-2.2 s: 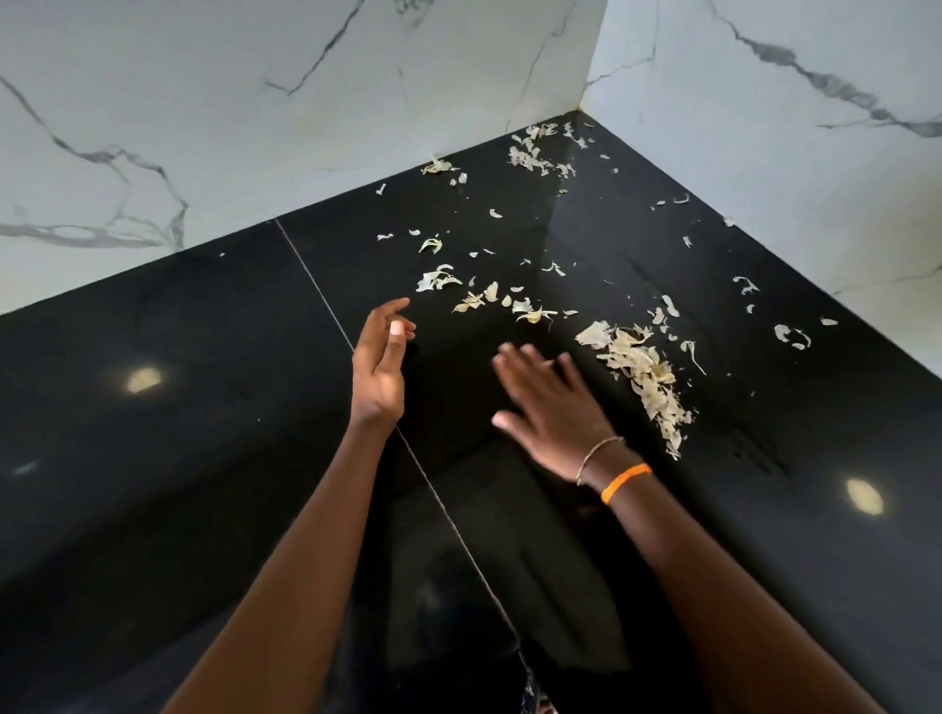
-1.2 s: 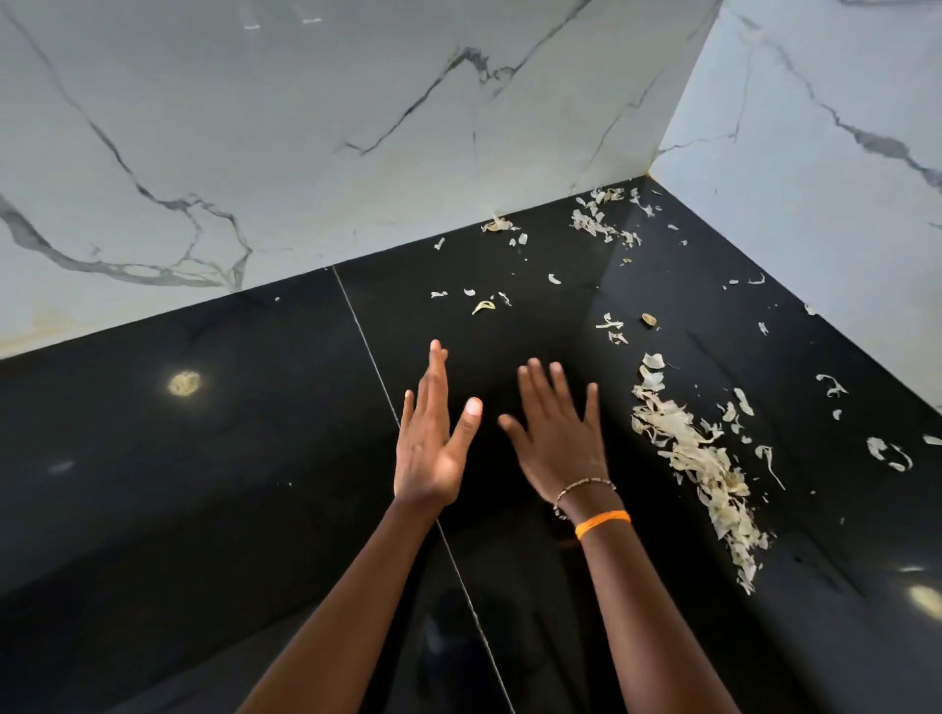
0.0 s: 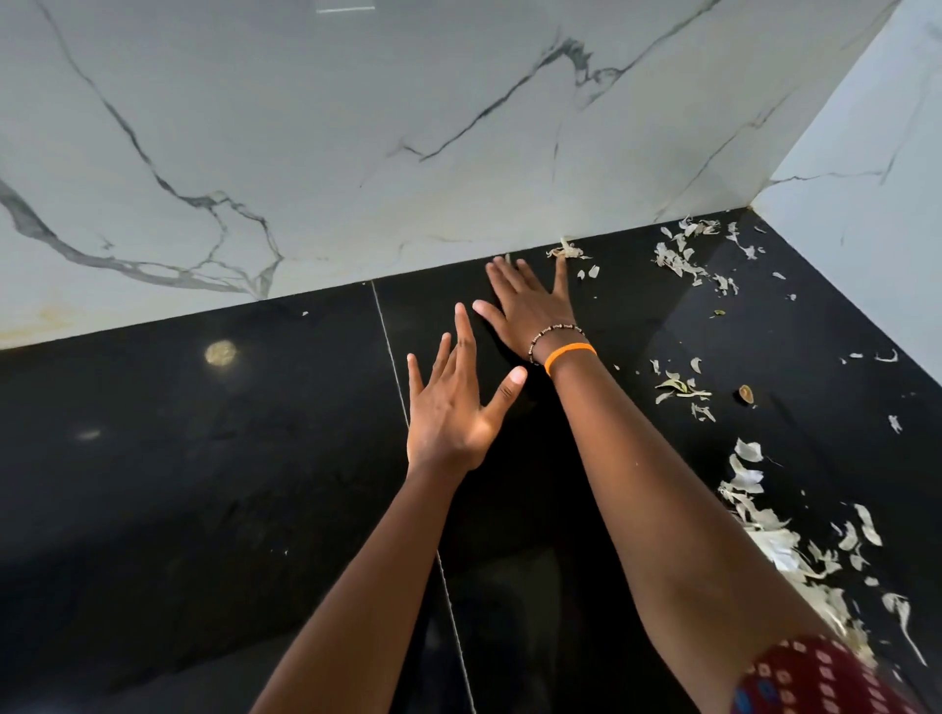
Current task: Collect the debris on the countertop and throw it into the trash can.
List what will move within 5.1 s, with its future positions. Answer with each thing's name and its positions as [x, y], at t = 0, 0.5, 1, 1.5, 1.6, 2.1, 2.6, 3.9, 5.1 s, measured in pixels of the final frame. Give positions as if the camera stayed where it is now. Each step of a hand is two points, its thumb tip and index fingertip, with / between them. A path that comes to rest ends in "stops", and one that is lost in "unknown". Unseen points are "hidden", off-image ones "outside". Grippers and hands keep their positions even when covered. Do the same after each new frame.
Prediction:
pile of garlic peels: [787, 556] [787, 556] [787, 556] [787, 556] [767, 540] [747, 454] [757, 446] stops
left hand: [522, 372]/[458, 303] [523, 375]/[466, 307] [530, 383]/[475, 311] [559, 402]/[534, 342] [585, 398]/[556, 357] [809, 491]/[727, 394] [816, 503]/[735, 397] [733, 400]/[665, 322] [723, 387]/[660, 314]
right hand: [479, 298]/[492, 260] [525, 272]/[555, 245] [587, 372]/[638, 330] [738, 531]/[823, 496] [776, 645]/[930, 646] [768, 490]/[875, 484] outside [903, 410]/[872, 380] [767, 289]/[775, 257]

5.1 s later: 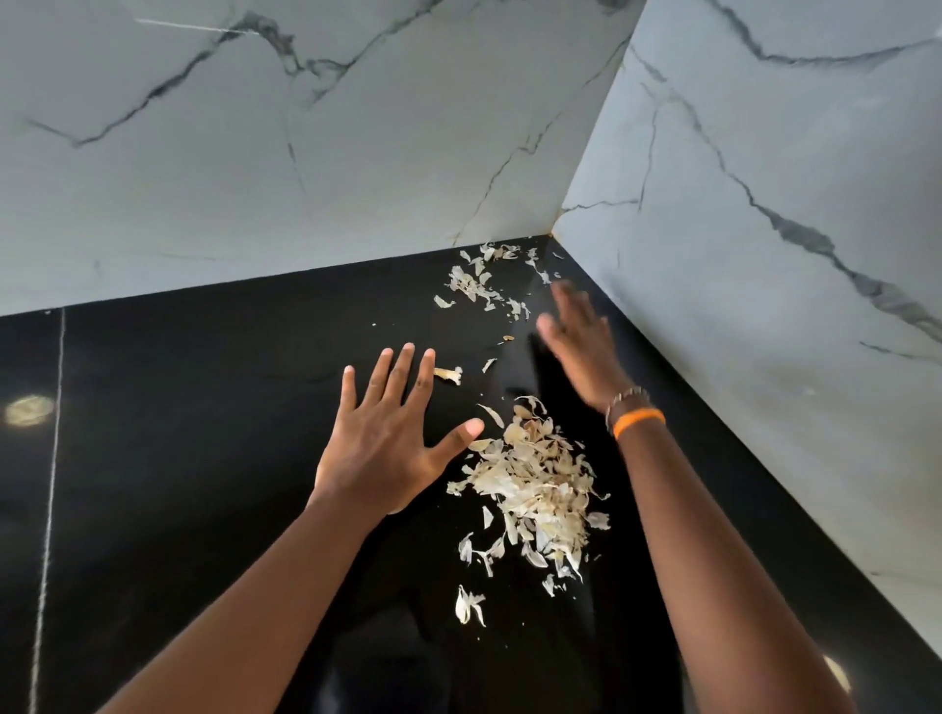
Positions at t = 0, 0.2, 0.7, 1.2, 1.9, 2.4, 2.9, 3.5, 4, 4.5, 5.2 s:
pile of garlic peels: [533, 483] [533, 483] [533, 483] [533, 483] [533, 483] [533, 483] [535, 482] [528, 481] [519, 492] [520, 488] [457, 690]
left hand: [473, 423]/[428, 340] [470, 418]/[423, 337] [423, 377]/[380, 323] [426, 377]/[383, 321] [434, 380]/[384, 318] [435, 382]/[385, 319] [438, 382]/[387, 321] [434, 381]/[378, 317] [408, 364]/[345, 305] [479, 430]/[442, 349] [355, 609]/[382, 496]
right hand: [536, 311]/[555, 280] [519, 297]/[528, 268] [523, 271]/[530, 257] [492, 266]/[489, 253] [475, 262]/[464, 290] [472, 255]/[471, 270] [448, 296]/[431, 280] [477, 378]/[455, 354] [378, 384]/[355, 346] [519, 416]/[506, 371] [575, 633]/[554, 544]

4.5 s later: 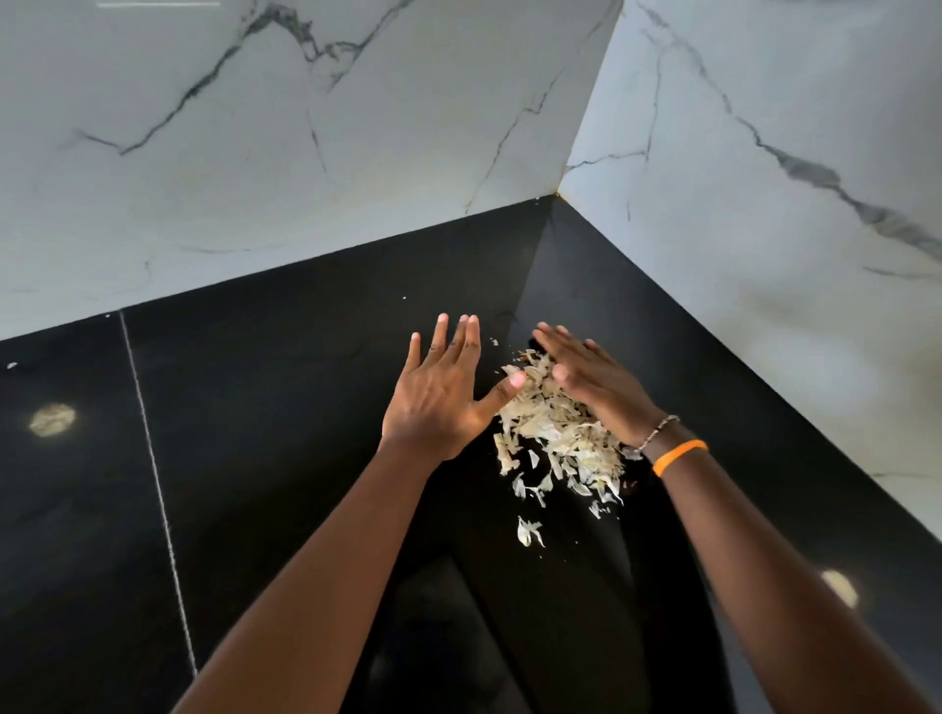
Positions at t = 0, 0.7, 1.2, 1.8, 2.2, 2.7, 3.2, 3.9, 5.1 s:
pile of garlic peels: [562, 430] [539, 597] [491, 571] [486, 571] [488, 570] [485, 559] [485, 559] outside [439, 708]
left hand: [524, 381]/[474, 314] [450, 531]/[444, 447] [440, 543]/[400, 425] [446, 531]/[401, 420] [442, 525]/[373, 408] [438, 519]/[370, 407] [449, 540]/[395, 418] outside/[425, 646] outside/[370, 567]
right hand: [558, 366]/[534, 328] [633, 535]/[599, 473] [580, 483]/[587, 445] [519, 358]/[540, 327] [452, 498]/[425, 445] [376, 314]/[378, 285] [547, 467]/[497, 436] outside [389, 556]/[413, 463]

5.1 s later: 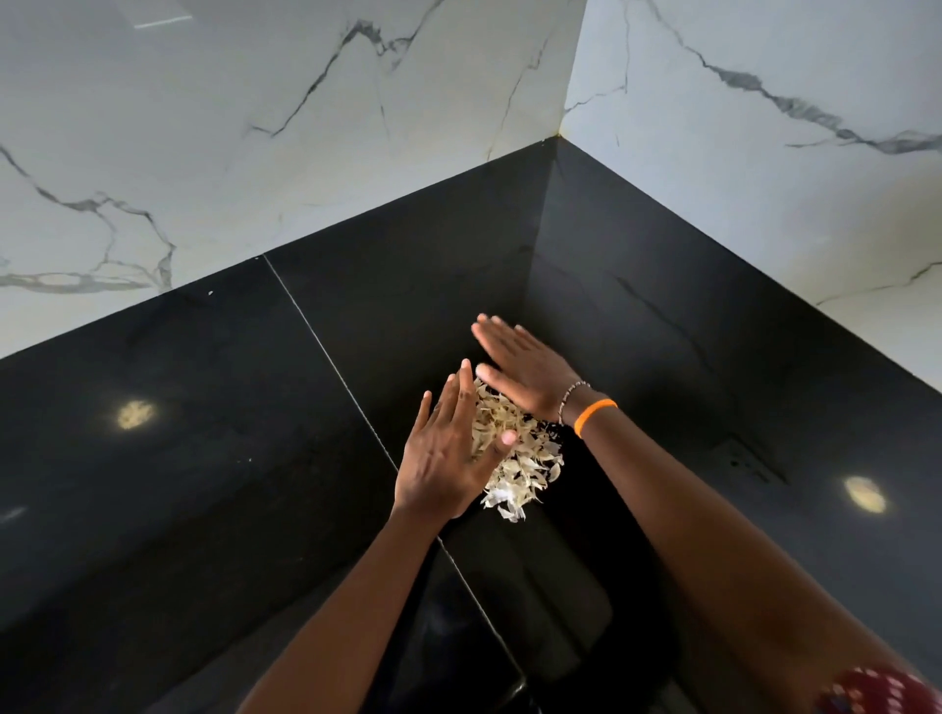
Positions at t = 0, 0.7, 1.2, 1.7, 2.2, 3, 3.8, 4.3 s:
pile of garlic peels: [518, 453] [503, 455] [501, 441] [502, 430] [506, 452] hidden [507, 446] [507, 446]
handful of garlic peels: hidden hidden hidden hidden [511, 419] [558, 552] outside outside
left hand: [516, 434]/[468, 365] [504, 438]/[464, 370] [477, 513]/[477, 387] [480, 453]/[476, 411] [495, 430]/[489, 425] [546, 553]/[531, 512] outside outside
right hand: [477, 365]/[480, 322] [512, 478]/[566, 397] [500, 515]/[526, 400] [515, 458]/[517, 429] [532, 438]/[534, 440] [598, 600]/[603, 558] outside outside

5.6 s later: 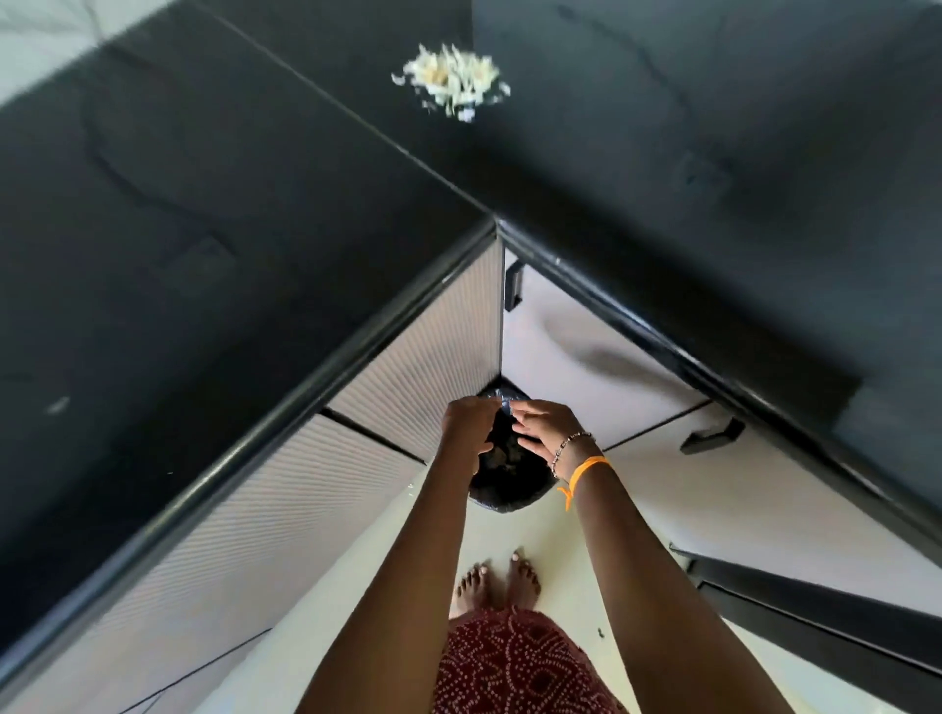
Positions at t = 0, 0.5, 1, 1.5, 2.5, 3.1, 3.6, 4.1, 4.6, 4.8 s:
small handful of garlic peels: hidden hidden hidden hidden hidden hidden [440, 39] [463, 70] [495, 232] [495, 329]
left hand: [499, 404]/[505, 404] [453, 316]/[474, 304] [388, 121]/[406, 106] [384, 64]/[369, 40] [440, 120]/[411, 28] [439, 84]/[432, 77] [431, 59]/[430, 54] [444, 112]/[438, 104] [487, 241]/[485, 234] [488, 335]/[482, 326]
right hand: [518, 417]/[508, 409] [505, 290]/[487, 281] [453, 162]/[520, 108] [432, 73]/[491, 15] [449, 114]/[473, 44] [451, 90]/[444, 72] [478, 63]/[466, 67] [480, 102]/[481, 95] [502, 267]/[501, 254] [506, 349]/[507, 337]

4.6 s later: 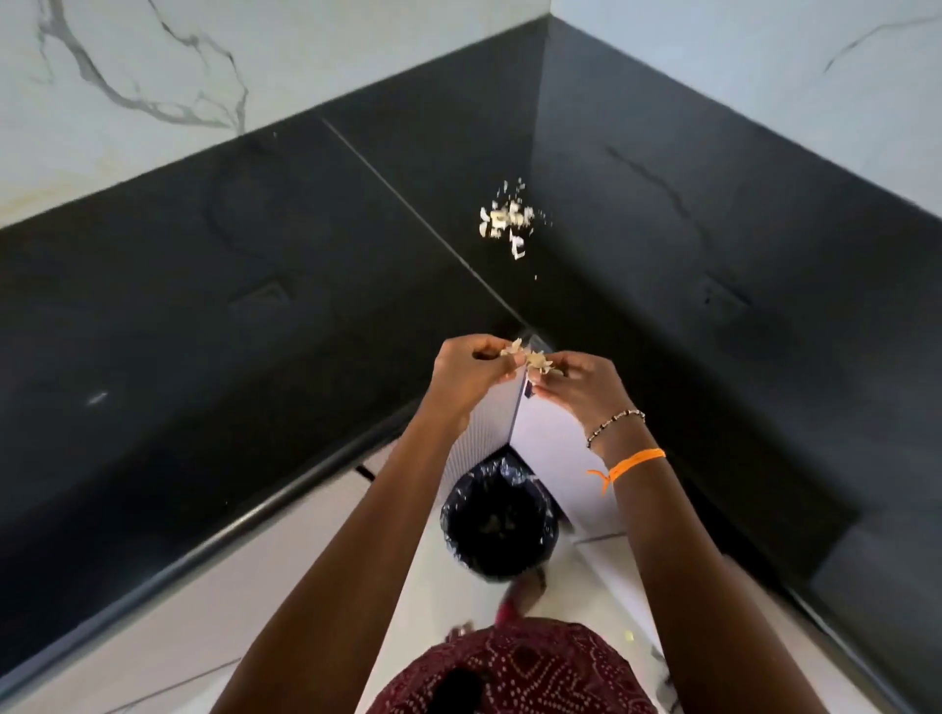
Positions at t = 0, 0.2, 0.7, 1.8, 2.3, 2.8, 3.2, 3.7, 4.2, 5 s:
small handful of garlic peels: [530, 358] [516, 429] [507, 505] [503, 544] [503, 544] hidden hidden hidden hidden hidden
left hand: [522, 358]/[520, 351] [509, 431]/[505, 420] [494, 510]/[492, 504] [507, 465]/[511, 465] [506, 292]/[514, 293] [469, 238]/[479, 239] [424, 203]/[444, 197] [437, 185]/[464, 180] [455, 180]/[473, 180] [446, 183]/[464, 177]
right hand: [530, 378]/[531, 370] [522, 444]/[525, 436] [509, 518]/[510, 516] [522, 469]/[516, 462] [538, 326]/[518, 305] [499, 260]/[501, 223] [459, 251]/[469, 209] [503, 216]/[544, 183] [481, 208]/[479, 180] [499, 238]/[491, 177]

